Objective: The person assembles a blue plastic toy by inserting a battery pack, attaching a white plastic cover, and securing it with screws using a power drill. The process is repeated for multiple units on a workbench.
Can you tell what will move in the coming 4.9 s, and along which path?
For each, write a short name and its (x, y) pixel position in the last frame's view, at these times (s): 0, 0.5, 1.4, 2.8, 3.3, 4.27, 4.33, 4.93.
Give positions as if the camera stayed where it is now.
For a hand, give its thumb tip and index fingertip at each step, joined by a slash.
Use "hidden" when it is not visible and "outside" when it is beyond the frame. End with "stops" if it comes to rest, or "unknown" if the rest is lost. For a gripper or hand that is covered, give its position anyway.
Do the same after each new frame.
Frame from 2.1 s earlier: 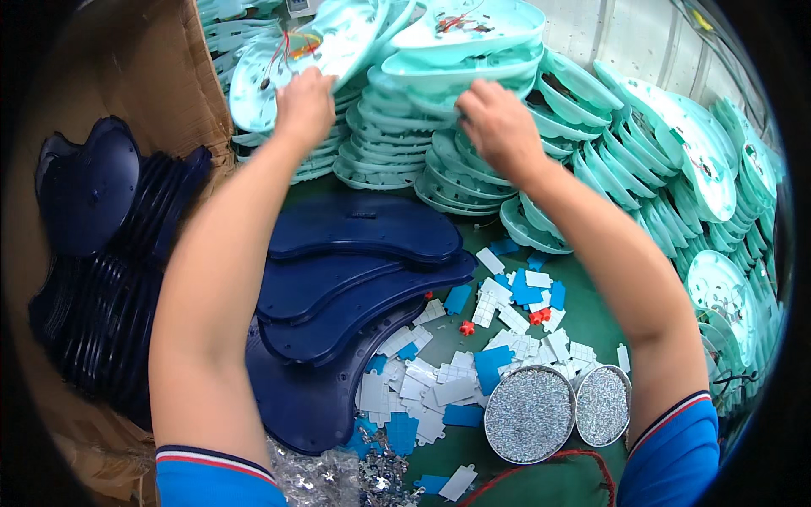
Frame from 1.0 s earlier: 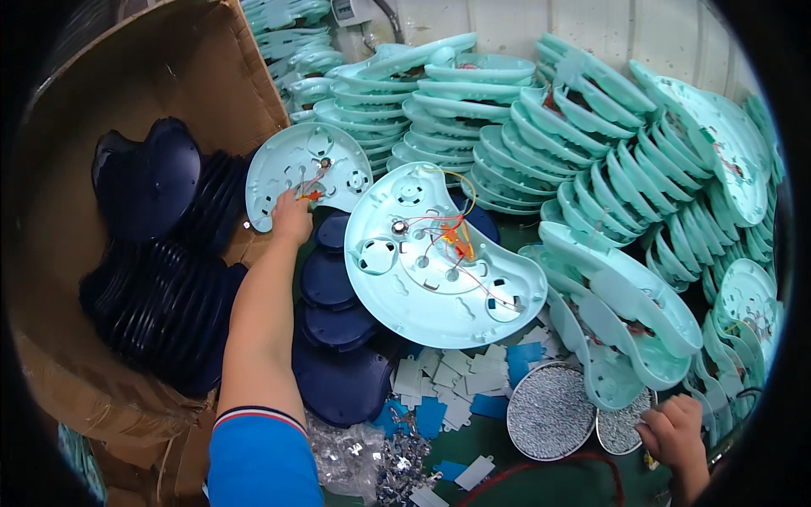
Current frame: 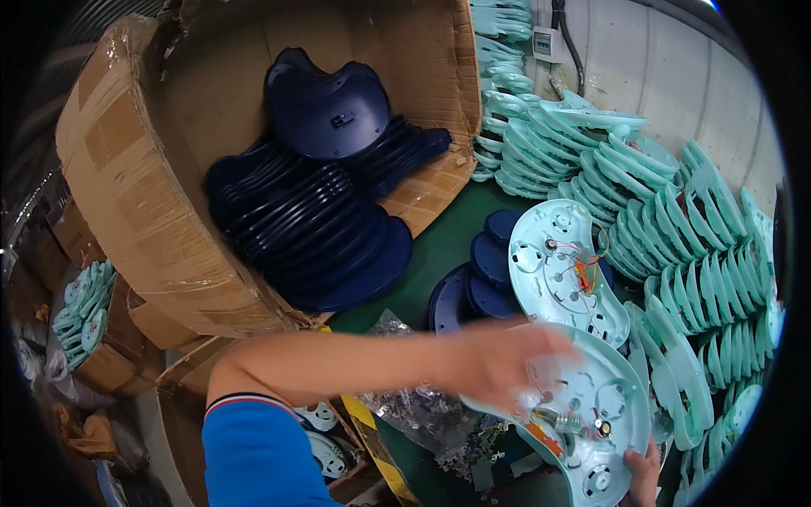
mint plastic shell with wiring: (585, 403) (609, 412) (578, 433) outside outside outside stops
stack of navy plastic panels: (285, 209) (293, 208) (277, 207) (505, 390) hidden hidden hidden (474, 359)
navy curved plastic panel: hidden hidden hidden (504, 388) (182, 372) outside outside outside
left hand: (519, 379)/(532, 348) (279, 224)/(272, 195) (294, 210)/(285, 177) (543, 423)/(479, 314) outside/(276, 386) outside/(491, 457) outside/(509, 469) (462, 491)/(537, 506)
right hand: (627, 449)/(633, 428) (654, 484)/(663, 468) (638, 494)/(652, 475) outside outside/(650, 501) (549, 506)/(571, 492) (515, 488)/(538, 478) outside

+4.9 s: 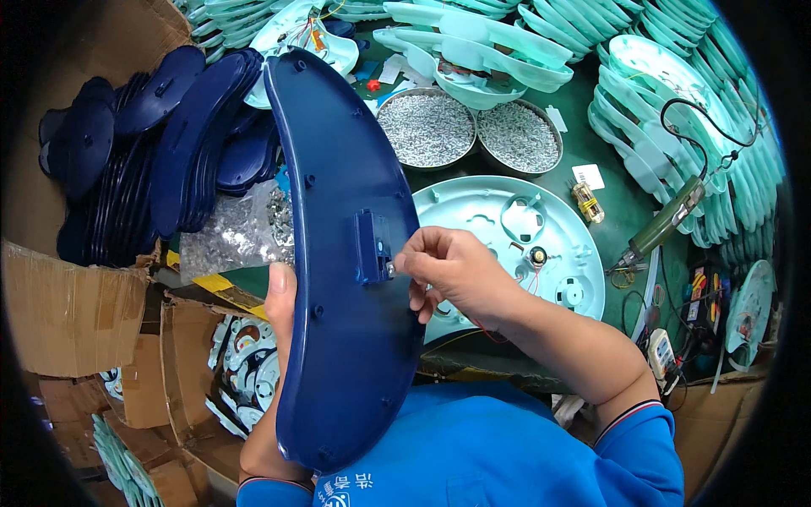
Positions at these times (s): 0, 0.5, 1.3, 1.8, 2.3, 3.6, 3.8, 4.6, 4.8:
navy curved plastic panel: (352, 253) (349, 261) (345, 274) (348, 277) (341, 273) (370, 274) stops
left hand: (251, 258)/(354, 225) (233, 271)/(336, 239) (226, 271)/(324, 236) (225, 265)/(328, 244) (222, 246)/(318, 216) (255, 278)/(358, 231) (248, 294)/(354, 251) (267, 301)/(365, 265) (272, 298)/(368, 264)
right hand: (393, 253)/(399, 269) (401, 292)/(398, 284) (391, 303)/(389, 292) (398, 312)/(400, 292) (442, 367)/(436, 358) (429, 275)/(421, 262) (425, 278)/(420, 269) (417, 293)/(417, 281) (415, 297)/(417, 282)

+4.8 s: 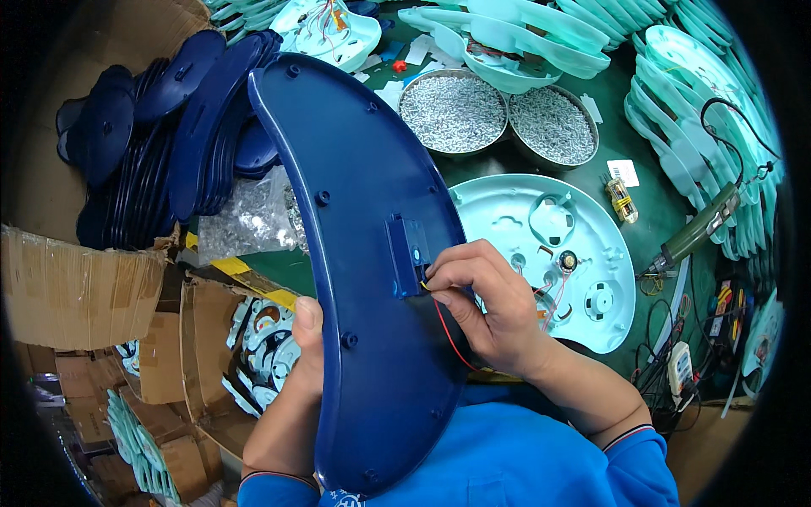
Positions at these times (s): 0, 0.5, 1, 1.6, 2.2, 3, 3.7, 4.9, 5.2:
navy curved plastic panel: (385, 266) (382, 269) (536, 208) (576, 217) (548, 227) (550, 237) (528, 242) (680, 192) (529, 203)
small metal battery contact: hidden hidden hidden hidden (446, 189) (518, 211) (506, 224) hidden hidden
left hand: (279, 291)/(386, 254) (279, 293)/(369, 259) (493, 342)/(508, 305) (388, 207)/(384, 201) (437, 197)/(430, 183) (507, 219)/(499, 182) (480, 232)/(489, 227) (608, 358)/(618, 176) (496, 288)/(532, 221)
right hand: (433, 294)/(436, 279) (436, 304)/(440, 279) (663, 233)/(559, 190) (693, 205)/(614, 160) (652, 200)/(570, 184) (641, 205)/(541, 198) (627, 220)/(530, 214) (555, 274)/(616, 150) (607, 200)/(617, 185)

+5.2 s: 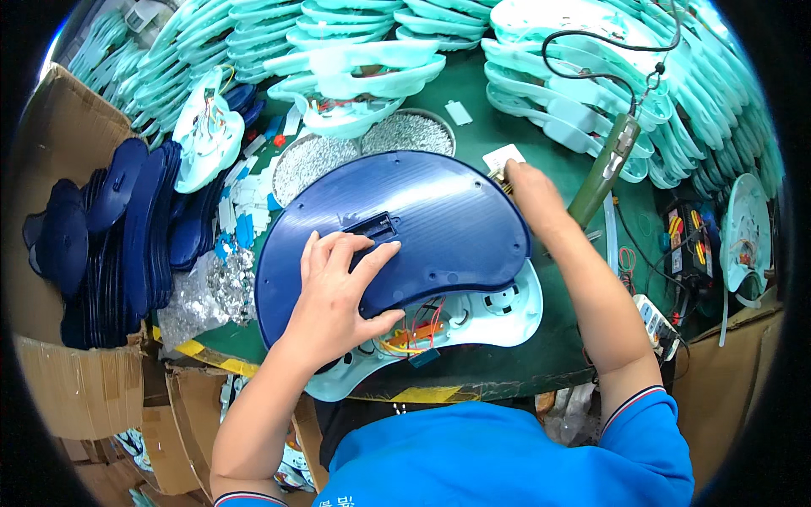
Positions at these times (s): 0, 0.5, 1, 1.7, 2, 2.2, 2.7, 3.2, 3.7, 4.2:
navy curved plastic panel: (390, 231) (371, 241) (371, 241) (371, 241) (371, 241) (371, 241) (371, 241) (397, 294) (402, 281) (403, 283)
battery pack with yellow band: (506, 181) (380, 217) (379, 213) (374, 214) (373, 214) (412, 177) (517, 184) (496, 191) stops
left hand: (387, 315)/(393, 247) (419, 349)/(428, 333) (431, 360)/(439, 347) (434, 368)/(455, 363) (452, 393)/(450, 356) (421, 350)/(417, 330) (405, 372)/(392, 336) (306, 325)/(271, 314) (325, 261)/(296, 259) (318, 236)/(313, 255)
right hand: (502, 192)/(508, 173) (388, 232)/(374, 204) (386, 224)/(371, 201) (379, 227)/(364, 202) (377, 225)/(363, 200) (399, 199)/(414, 170) (501, 155)/(500, 151) (481, 250)/(512, 210) (434, 237)/(477, 208) (425, 214)/(464, 199)

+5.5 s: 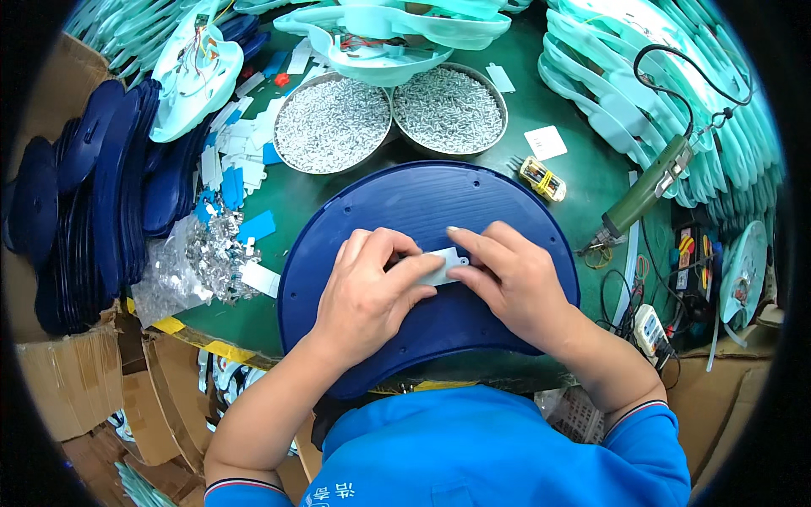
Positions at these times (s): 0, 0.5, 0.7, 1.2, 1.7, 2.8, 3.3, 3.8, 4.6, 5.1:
green electric screwdriver: (648, 188) (648, 188) (648, 188) (680, 186) (675, 266) (636, 350) (543, 368) (491, 319) (413, 65) (401, 62)
left hand: (420, 295)/(435, 256) (435, 214)/(437, 199) (419, 130)/(419, 119) (439, 123)/(437, 114) (451, 301)/(453, 288) (451, 335)/(453, 326) (396, 355)/(383, 346) (397, 316)/(381, 304) (333, 231)/(330, 217) (343, 224)/(345, 190)
right hand: (457, 269)/(455, 238) (573, 232)/(588, 199) (666, 197)/(677, 186) (685, 188)/(666, 158) (718, 316)/(648, 151) (565, 442)/(527, 292) (459, 459)/(400, 334) (515, 430)/(379, 190) (315, 150)/(337, 80) (342, 104)/(343, 67)

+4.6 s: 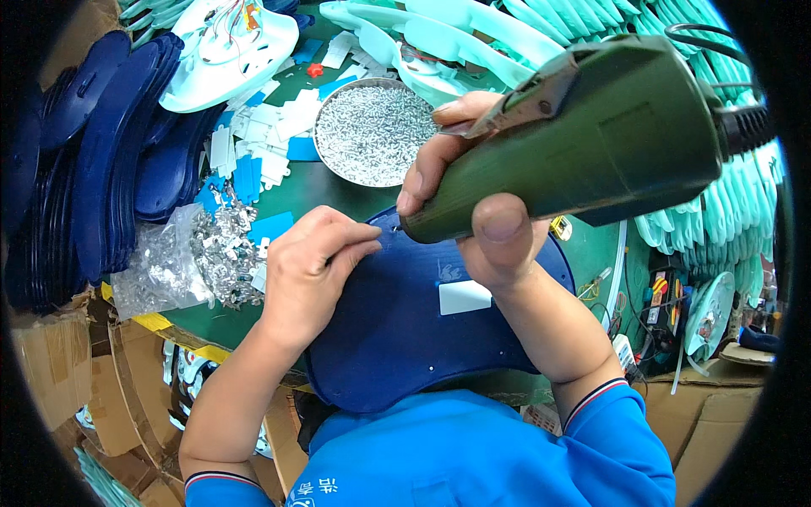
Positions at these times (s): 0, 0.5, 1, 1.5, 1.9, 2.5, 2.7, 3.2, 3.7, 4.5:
green electric screwdriver: (564, 146) (542, 130) (645, 190) (664, 191) (657, 182) (666, 258) (662, 278) (668, 259) (682, 279) (692, 274)
left hand: (372, 248)/(373, 234) (379, 241)/(391, 208) (423, 238)/(431, 206) (378, 173)/(386, 136) (383, 158)/(381, 149) (484, 282)/(483, 271) (474, 293)/(474, 284) (369, 148)/(361, 138) (525, 283)/(528, 274) (533, 277)/(539, 269)
right hand: (494, 205)/(443, 107) (514, 164)/(449, 95) (660, 239)/(541, 101) (665, 225)/(580, 116) (633, 199)/(593, 133) (681, 290)/(609, 180) (658, 319)/(594, 215) (691, 291)/(630, 196) (703, 305)/(669, 220) (683, 302)/(645, 222)

